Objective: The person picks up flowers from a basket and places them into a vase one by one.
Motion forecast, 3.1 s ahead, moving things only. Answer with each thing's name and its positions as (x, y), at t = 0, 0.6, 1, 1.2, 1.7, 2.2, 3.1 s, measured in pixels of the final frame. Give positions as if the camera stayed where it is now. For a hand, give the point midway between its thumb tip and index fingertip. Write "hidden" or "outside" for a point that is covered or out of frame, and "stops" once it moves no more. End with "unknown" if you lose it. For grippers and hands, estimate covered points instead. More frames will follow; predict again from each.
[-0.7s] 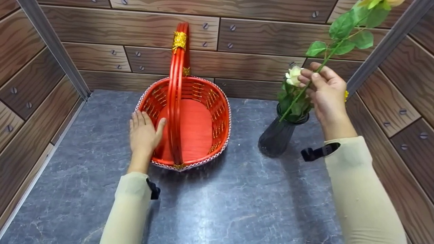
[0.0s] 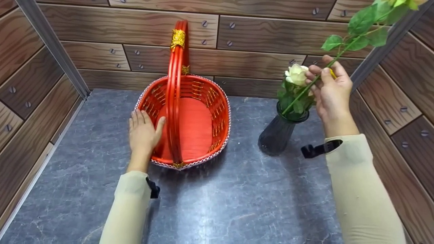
peach rose with long leafy stem: (342, 52) (323, 53) (312, 56) (308, 61) (294, 64) (288, 74) (284, 86)
right hand: (326, 67) (308, 77) (302, 83) (299, 87) (288, 96) (289, 100) (310, 105)

